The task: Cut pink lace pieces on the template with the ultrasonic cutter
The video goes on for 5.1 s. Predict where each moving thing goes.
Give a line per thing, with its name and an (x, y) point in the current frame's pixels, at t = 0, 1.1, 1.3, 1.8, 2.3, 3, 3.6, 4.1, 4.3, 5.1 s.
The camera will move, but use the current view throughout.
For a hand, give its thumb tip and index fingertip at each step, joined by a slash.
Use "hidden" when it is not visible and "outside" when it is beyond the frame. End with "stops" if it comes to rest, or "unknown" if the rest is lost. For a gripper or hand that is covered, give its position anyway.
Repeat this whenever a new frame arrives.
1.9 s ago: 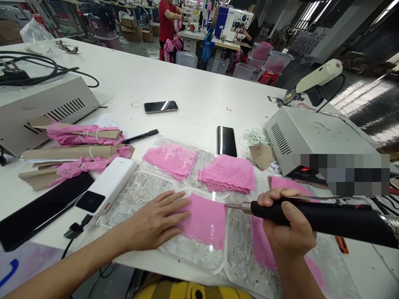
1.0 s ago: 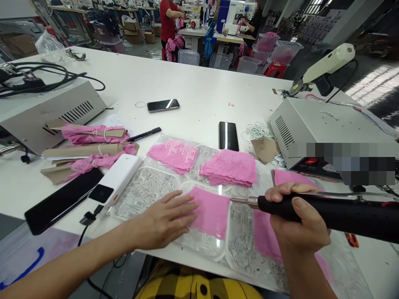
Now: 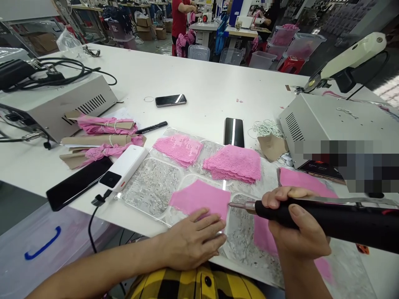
black handheld ultrasonic cutter: (324, 218) (328, 222) (325, 225) (318, 221) (300, 207) (289, 197) (275, 191) (251, 187) (246, 185) (234, 191)
left hand: (219, 254)/(226, 238) (218, 255)/(225, 241) (219, 256)/(225, 242) (218, 255)/(225, 242) (195, 207)/(202, 194) (196, 210)/(201, 196) (194, 211)/(199, 196) (171, 225)/(181, 211) stops
right hand: (290, 206)/(291, 197) (290, 208)/(290, 202) (290, 213)/(288, 206) (286, 211)/(286, 205) (267, 191)/(274, 188) (256, 185)/(262, 182) (246, 180)/(252, 179) (225, 178)/(231, 175) (222, 178)/(228, 176) (213, 183)/(221, 181)

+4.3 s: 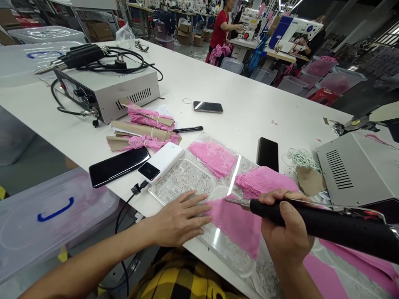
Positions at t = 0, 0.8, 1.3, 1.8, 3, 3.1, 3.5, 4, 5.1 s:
black handheld ultrasonic cutter: (317, 219) (300, 222) (293, 222) (297, 220) outside outside outside outside outside
left hand: (202, 231)/(213, 220) (201, 234)/(210, 219) (199, 238)/(207, 223) (196, 238)/(204, 223) (297, 278)/(302, 272) (299, 278)/(303, 272) (302, 283)/(303, 268) (298, 277)/(307, 263) (299, 279)/(310, 263)
right hand: (282, 203)/(287, 202) (272, 206)/(278, 205) (267, 206)/(275, 205) (273, 206)/(281, 205) outside outside outside outside outside

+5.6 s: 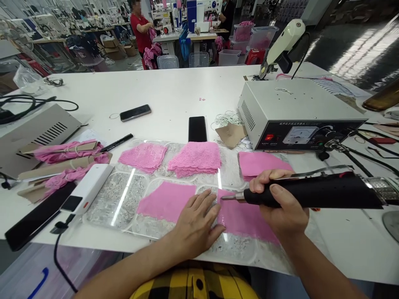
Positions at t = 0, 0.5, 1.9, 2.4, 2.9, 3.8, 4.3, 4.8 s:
black handheld ultrasonic cutter: (309, 193) (301, 193) (337, 202) (327, 197) (358, 204) (386, 206) (390, 207) (386, 205)
left hand: (223, 225)/(220, 208) (223, 226)/(219, 208) (227, 218)/(228, 197) (228, 220)/(227, 197) (226, 219)/(227, 196) (225, 217)/(228, 196) (252, 223)/(254, 207) (260, 230)/(260, 210)
right hand: (271, 186)/(273, 180) (265, 187)/(267, 183) (303, 188)/(308, 181) (284, 187)/(291, 183) (315, 191)/(320, 185) (329, 191)/(335, 188) (337, 191)/(344, 187) (327, 188)/(332, 185)

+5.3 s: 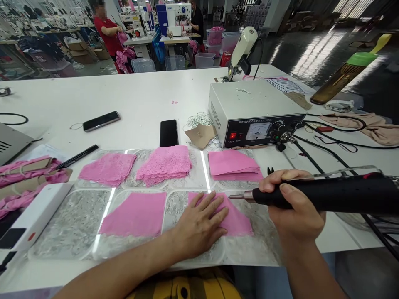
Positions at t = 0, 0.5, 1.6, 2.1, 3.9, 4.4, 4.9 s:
black handheld ultrasonic cutter: (323, 195) (327, 202) (344, 219) (358, 233) hidden hidden hidden
pink layered lace panel: (228, 216) (228, 216) (228, 216) (228, 216) (214, 209) (206, 215) (136, 225)
left hand: (227, 230)/(228, 210) (227, 230)/(228, 209) (227, 230)/(229, 210) (226, 231)/(229, 210) (251, 251)/(240, 239) (210, 199)/(210, 197) (108, 223)/(111, 229)
right hand: (280, 186)/(284, 182) (282, 192)/(286, 190) (303, 206)/(306, 201) (321, 217)/(324, 212) unknown

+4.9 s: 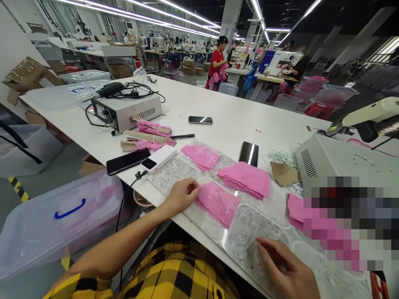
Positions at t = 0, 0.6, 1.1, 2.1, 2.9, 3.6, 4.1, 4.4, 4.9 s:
pink layered lace panel: (218, 203) (215, 202) (216, 203) (200, 156) (198, 152) stops
sheer pink lace piece: hidden hidden hidden hidden (240, 173) (218, 197) (215, 202) stops
left hand: (199, 187)/(197, 192) (190, 193)/(192, 195) (190, 200)/(193, 196) (184, 147)/(187, 149) (236, 169)/(236, 165) (197, 190)/(194, 194) (225, 173)/(225, 177) (230, 167)/(229, 173) (244, 176)/(238, 171)
right hand: (259, 253)/(257, 247) (231, 226)/(225, 222) (230, 227)/(225, 224) (207, 166)/(204, 166) (252, 181)/(250, 180) (238, 215)/(227, 212) (242, 179)/(239, 177) (240, 177)/(239, 176) (249, 164)/(248, 166)

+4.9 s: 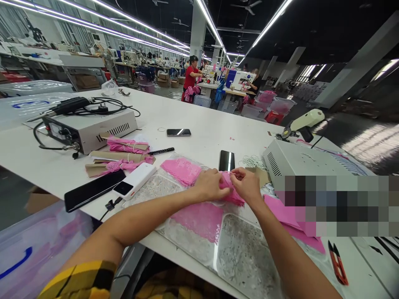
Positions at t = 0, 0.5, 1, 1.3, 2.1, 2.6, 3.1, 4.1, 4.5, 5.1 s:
sheer pink lace piece: (227, 183) (279, 196) (281, 265) (279, 263) (279, 263) (279, 263) (279, 263) hidden hidden hidden
plain pink fabric piece: hidden hidden (295, 214) (295, 214) (297, 212) (296, 214) (291, 211) (288, 264) stops
left hand: (226, 187)/(220, 183) (256, 203)/(254, 201) (246, 253)/(247, 255) (266, 214)/(265, 216) (281, 217)/(277, 210) (279, 217)/(275, 213) (286, 212)/(283, 205) (259, 254)/(255, 259) stops
right hand: (229, 176)/(228, 177) (299, 196)/(296, 196) (318, 290)/(316, 288) (316, 255)/(312, 255) (305, 229)/(296, 225) (301, 226)/(294, 222) (297, 218)/(293, 213) outside/(292, 281) (309, 298)/(297, 288) (308, 296)/(298, 290)

